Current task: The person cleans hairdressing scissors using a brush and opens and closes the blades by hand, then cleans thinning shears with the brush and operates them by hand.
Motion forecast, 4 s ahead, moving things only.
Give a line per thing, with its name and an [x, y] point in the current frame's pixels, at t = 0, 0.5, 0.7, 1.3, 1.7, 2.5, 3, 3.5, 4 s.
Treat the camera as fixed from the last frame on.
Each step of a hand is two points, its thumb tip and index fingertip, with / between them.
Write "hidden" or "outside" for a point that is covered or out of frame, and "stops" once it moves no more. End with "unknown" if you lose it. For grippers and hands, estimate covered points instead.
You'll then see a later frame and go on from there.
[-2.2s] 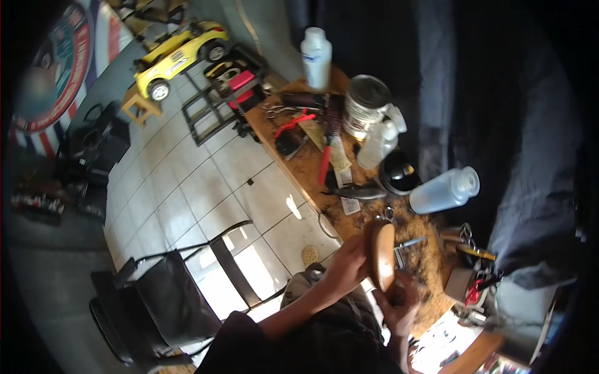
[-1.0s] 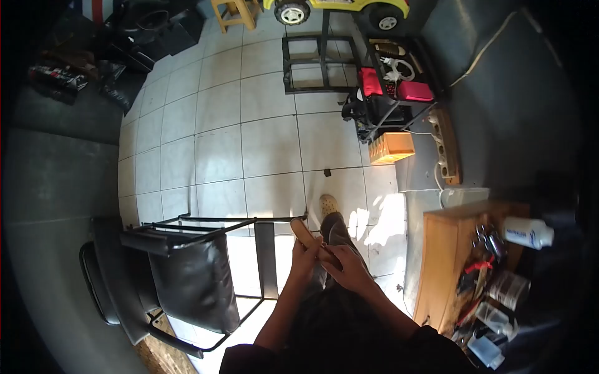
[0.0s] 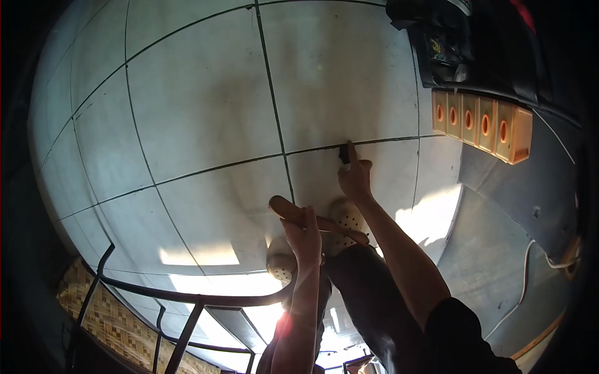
wooden hair brush: [309, 219] [317, 273] [346, 364] hidden hidden hidden hidden hidden hidden
black clipper guard: [344, 153] [358, 202] [406, 299] hidden hidden outside stops
left hand: [309, 208]/[295, 210] [317, 259]/[302, 255] [352, 357]/[330, 345] unknown
right hand: [343, 170]/[349, 144] [359, 211]/[362, 187] [411, 315]/[424, 286] unknown

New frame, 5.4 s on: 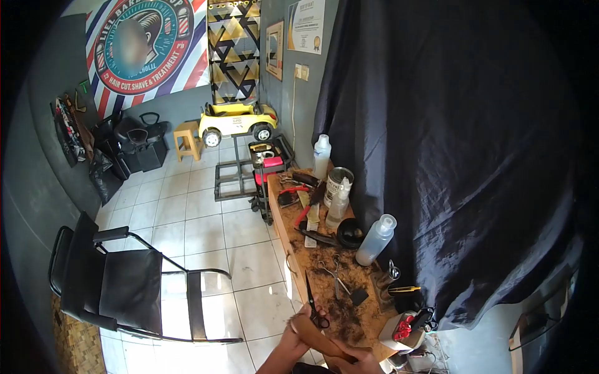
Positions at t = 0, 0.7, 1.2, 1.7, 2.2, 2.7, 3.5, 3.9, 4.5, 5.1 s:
wooden hair brush: [320, 340] [317, 314] [311, 331] [316, 326] [312, 324] [328, 315] [383, 280] [367, 288] [360, 286] [379, 286]
black hairdressing scissors: [313, 307] [316, 303] [317, 300] [320, 294] [325, 294] [336, 285] [338, 289] [346, 297] [341, 285] [334, 298]
left hand: [304, 306]/[317, 298] [291, 306]/[322, 303] [315, 315]/[319, 300] [293, 298]/[318, 298] [302, 300]/[318, 299] [317, 288]/[326, 291] [328, 291]/[336, 288] [344, 301]/[347, 289] [340, 303]/[338, 287] [322, 299]/[321, 288]
right hand: [331, 361]/[335, 338] [325, 338]/[333, 315] [333, 345]/[334, 322] [338, 341]/[341, 319] [337, 338]/[340, 315] [337, 343]/[340, 318] [373, 303]/[387, 291] [347, 311]/[365, 299] [345, 313]/[364, 299] [363, 307]/[378, 297]

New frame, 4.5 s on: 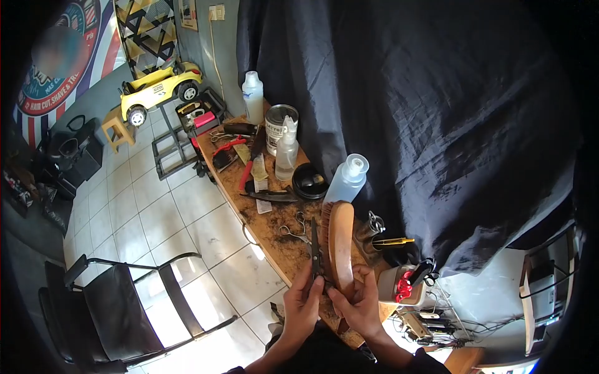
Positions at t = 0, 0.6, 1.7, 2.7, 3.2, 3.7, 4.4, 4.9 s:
wooden hair brush: [341, 254] [366, 251] [351, 251] [307, 293] [322, 292] [349, 308] [395, 269] [376, 296]
black hairdressing scissors: [315, 255] [312, 274] [278, 275] [274, 308] [275, 322] [311, 313] [339, 304] [331, 311]
left hand: [322, 281]/[313, 260] [298, 282]/[293, 266] [287, 284]/[282, 263] [270, 310]/[275, 285] [271, 332]/[272, 308] [307, 321]/[311, 297] [334, 318]/[336, 294] [327, 314]/[332, 295]
right hand: [332, 292]/[350, 270] [353, 284]/[366, 264] [342, 291]/[360, 267] [329, 318]/[332, 297] [333, 321]/[343, 298] [362, 335]/[370, 313] [398, 301]/[405, 288] [384, 327]/[393, 309]

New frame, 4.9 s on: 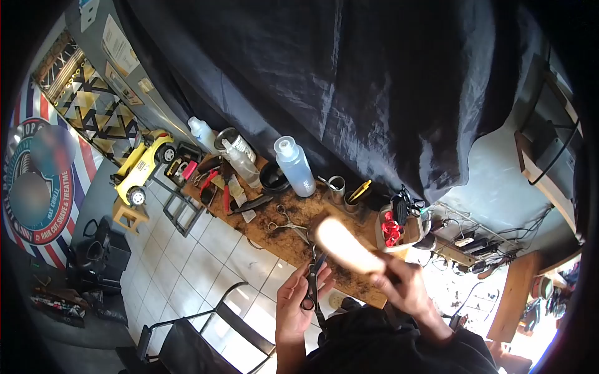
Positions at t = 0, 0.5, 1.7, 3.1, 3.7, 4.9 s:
wooden hair brush: [352, 250] [338, 281] [361, 234] [369, 293] [366, 290] [351, 221]
black hairdressing scissors: [313, 278] [319, 262] [333, 274] [296, 278] [314, 273] [327, 272]
left hand: [306, 281]/[312, 263] [301, 275]/[309, 258] [322, 280]/[324, 262] [289, 284]/[288, 269] [305, 281]/[303, 266] [315, 276]/[316, 259]
right hand: [374, 278]/[379, 256] [372, 290]/[364, 266] [393, 251]/[384, 228] [401, 284]/[382, 270] [396, 286]/[375, 273] [381, 239]/[370, 210]

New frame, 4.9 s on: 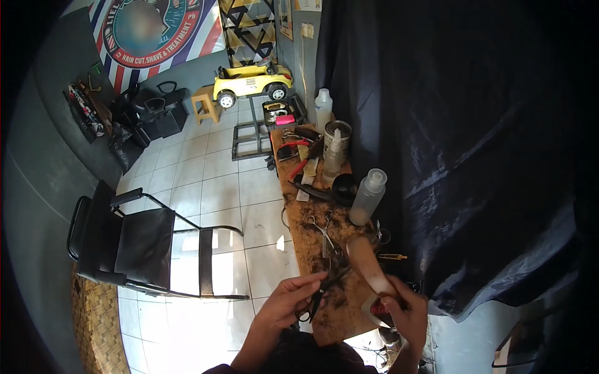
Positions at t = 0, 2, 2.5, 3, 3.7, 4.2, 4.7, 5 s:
wooden hair brush: [373, 271] hidden hidden hidden hidden [383, 302] [399, 285] [352, 324]
black hairdressing scissors: [323, 288] hidden hidden [332, 294] [308, 286] [350, 306] [349, 310] [351, 296]

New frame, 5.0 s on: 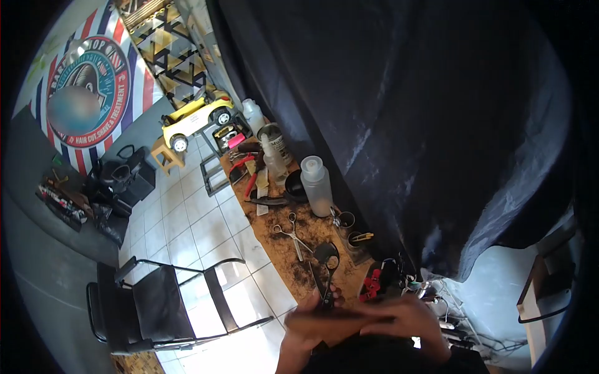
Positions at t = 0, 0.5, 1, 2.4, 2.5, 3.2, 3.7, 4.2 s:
wooden hair brush: [333, 324] [344, 324] [336, 329] [348, 301] [353, 283] [342, 350] [353, 373] outside
black hairdressing scissors: [325, 295] [341, 288] [327, 293] [309, 302] [316, 298] [325, 301] [361, 341] outside
left hand: [313, 292]/[331, 288] [329, 285]/[345, 281] [321, 292]/[332, 286] [299, 295]/[319, 290] [303, 294]/[321, 288] [312, 289]/[334, 283] [353, 333]/[372, 332] outside
right hand: [366, 329]/[358, 304] [378, 327]/[371, 302] [373, 327]/[370, 299] [372, 323]/[371, 299] [374, 313]/[375, 288] [376, 356]/[370, 335] outside outside

